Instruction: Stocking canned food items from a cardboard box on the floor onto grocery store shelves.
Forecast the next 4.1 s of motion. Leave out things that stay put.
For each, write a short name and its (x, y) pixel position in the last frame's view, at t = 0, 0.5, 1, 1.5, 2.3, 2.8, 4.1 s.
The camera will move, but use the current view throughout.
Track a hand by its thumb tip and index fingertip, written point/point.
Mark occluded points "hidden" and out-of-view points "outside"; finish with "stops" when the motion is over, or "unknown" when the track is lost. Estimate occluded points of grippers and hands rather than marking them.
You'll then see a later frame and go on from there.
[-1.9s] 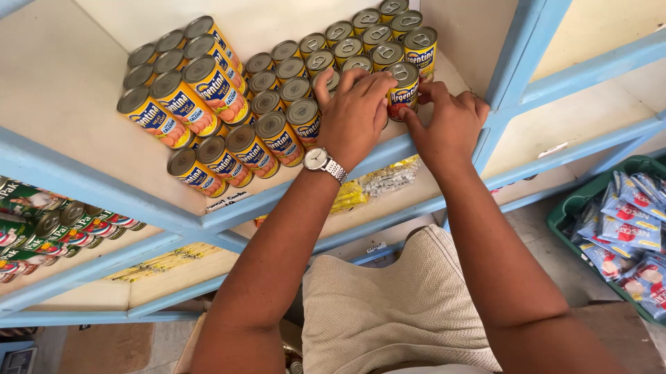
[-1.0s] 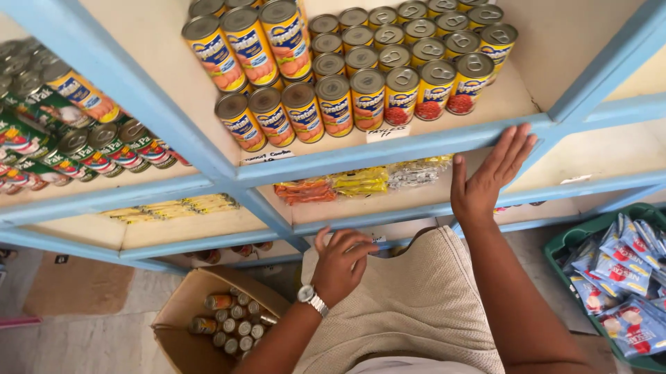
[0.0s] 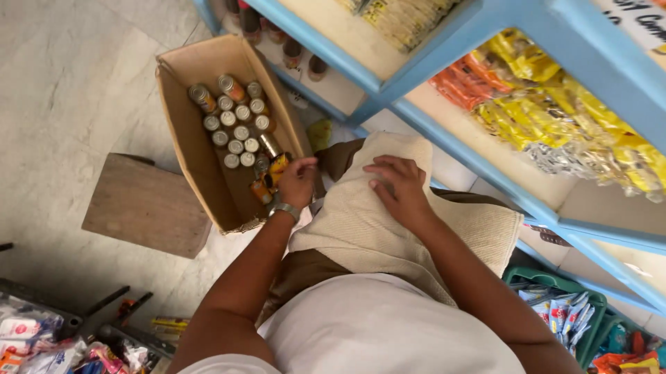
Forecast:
yellow Argentina can with red picture: (262, 165) (262, 165) (262, 165) (262, 165) (263, 153) (263, 150) (272, 148)
left hand: (312, 167)/(314, 162) (266, 187)/(263, 185) (273, 178)/(269, 178) (278, 182)/(274, 184) (273, 167)/(264, 173) (275, 162)/(263, 172) (279, 166)/(272, 169)
right hand: (373, 185)/(367, 171) (326, 168)/(319, 158) (302, 145)/(302, 135) (294, 128)/(289, 139) (298, 124)/(293, 139) (298, 121)/(293, 140) (296, 117)/(294, 137)

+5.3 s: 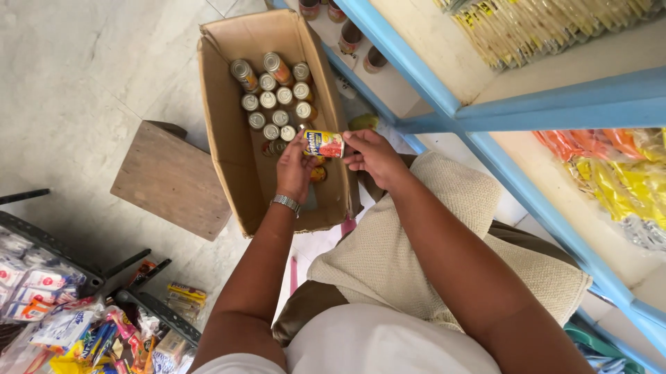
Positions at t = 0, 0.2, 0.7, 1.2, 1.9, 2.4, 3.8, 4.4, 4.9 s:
yellow Argentina can with red picture: (324, 143) (329, 146) (342, 150) (358, 163) (463, 205) (554, 254) outside outside outside
left hand: (301, 141)/(305, 130) (307, 143)/(307, 129) (327, 154)/(319, 132) (353, 150)/(347, 139) (463, 184)/(451, 174) (549, 252)/(554, 225) outside outside outside
right hand: (349, 134)/(345, 140) (348, 142)/(349, 144) (364, 148)/(358, 146) (370, 174)/(361, 164) (452, 229)/(448, 204) (513, 268)/(521, 250) outside outside outside

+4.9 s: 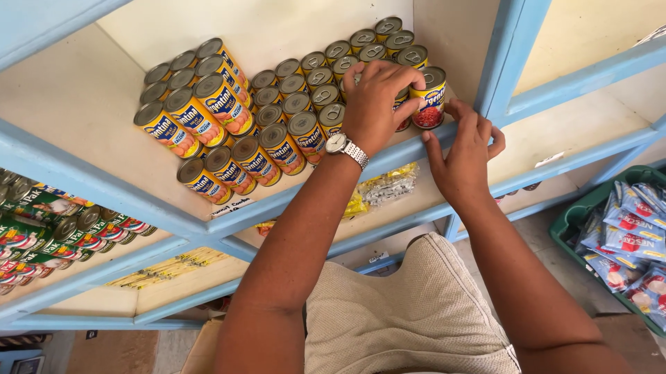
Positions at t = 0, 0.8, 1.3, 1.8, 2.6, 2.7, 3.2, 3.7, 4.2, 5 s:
yellow Argentina can with red picture: (428, 98) (423, 95) (420, 90) (420, 89) (434, 76) (434, 76) hidden hidden hidden hidden
left hand: (417, 104)/(417, 88) (413, 103)/(413, 89) (410, 95)/(412, 83) (410, 101)/(413, 81) (358, 281)/(366, 268) (344, 300)/(344, 276) (329, 334)/(310, 313) (313, 344)/(305, 329) outside/(274, 373) (293, 357)/(291, 356)
right hand: (426, 137)/(455, 102) (423, 136)/(442, 110) (421, 132)/(432, 104) (418, 132)/(434, 100) (431, 161)/(463, 129) (429, 170)/(458, 141) (353, 242)/(353, 215) (293, 309)/(273, 290) (240, 366)/(230, 362) (256, 352)/(253, 350)

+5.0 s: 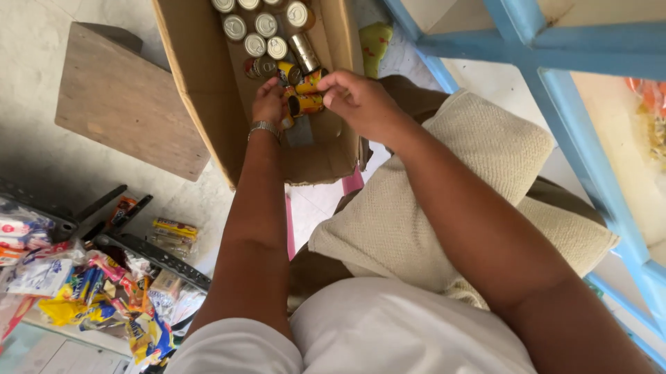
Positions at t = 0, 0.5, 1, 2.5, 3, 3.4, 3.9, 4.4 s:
yellow Argentina can with red picture: (288, 73) (288, 73) (288, 73) (288, 73) (279, 95) (300, 110) (317, 136) (340, 145)
small reddish can with silver lid: (260, 68) (260, 68) (262, 70) (278, 95) (282, 102) stops
left hand: (281, 87)/(277, 79) (289, 86)/(283, 77) (268, 71)/(277, 75) (271, 98)/(266, 88) (262, 103)/(261, 92) (272, 123)/(277, 109) (288, 147)/(294, 130) (304, 156)/(313, 151)
right hand: (327, 102)/(320, 89) (317, 102)/(314, 90) (324, 105)/(323, 93) (322, 118)/(322, 106) (331, 115)/(329, 95) (347, 116)/(347, 90) (347, 143)/(338, 117) (362, 165)/(355, 136)

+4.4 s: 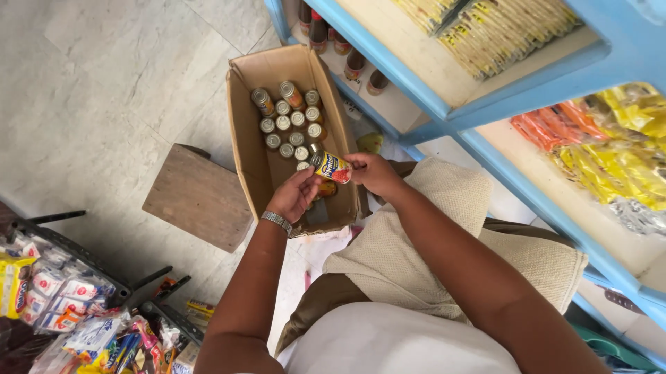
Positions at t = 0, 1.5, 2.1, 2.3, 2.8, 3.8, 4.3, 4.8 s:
yellow Argentina can with red picture: (333, 166) (552, 219) outside outside outside outside outside outside
left hand: (308, 169)/(314, 169) (496, 221)/(494, 184) (643, 276)/outside outside outside outside outside outside
right hand: (348, 175)/(342, 159) (512, 231)/(520, 215) (652, 286)/outside outside outside outside outside outside

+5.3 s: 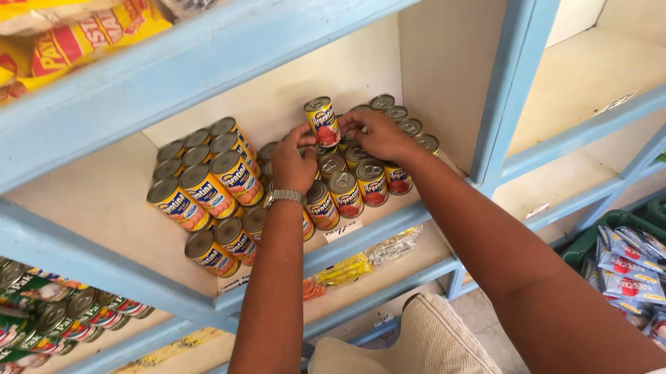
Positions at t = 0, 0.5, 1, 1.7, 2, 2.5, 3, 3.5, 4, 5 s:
yellow Argentina can with red picture: (323, 122) (320, 124) (314, 120) (311, 118) (309, 117) (312, 118) (305, 133) (305, 133) hidden hidden
left hand: (310, 148)/(308, 124) (312, 151)/(309, 124) (315, 154)/(303, 124) (316, 151)/(301, 117) (313, 152)/(299, 117) (310, 152)/(301, 119) (271, 130)/(279, 110) (319, 345)/(324, 332) (352, 369)/(352, 352) outside
right hand: (351, 135)/(340, 126) (351, 140)/(333, 125) (345, 150)/(329, 129) (339, 147)/(330, 127) (337, 145)/(328, 126) (338, 142)/(328, 127) (361, 83)/(346, 85) (440, 206)/(420, 194) (403, 363)/(385, 342) outside

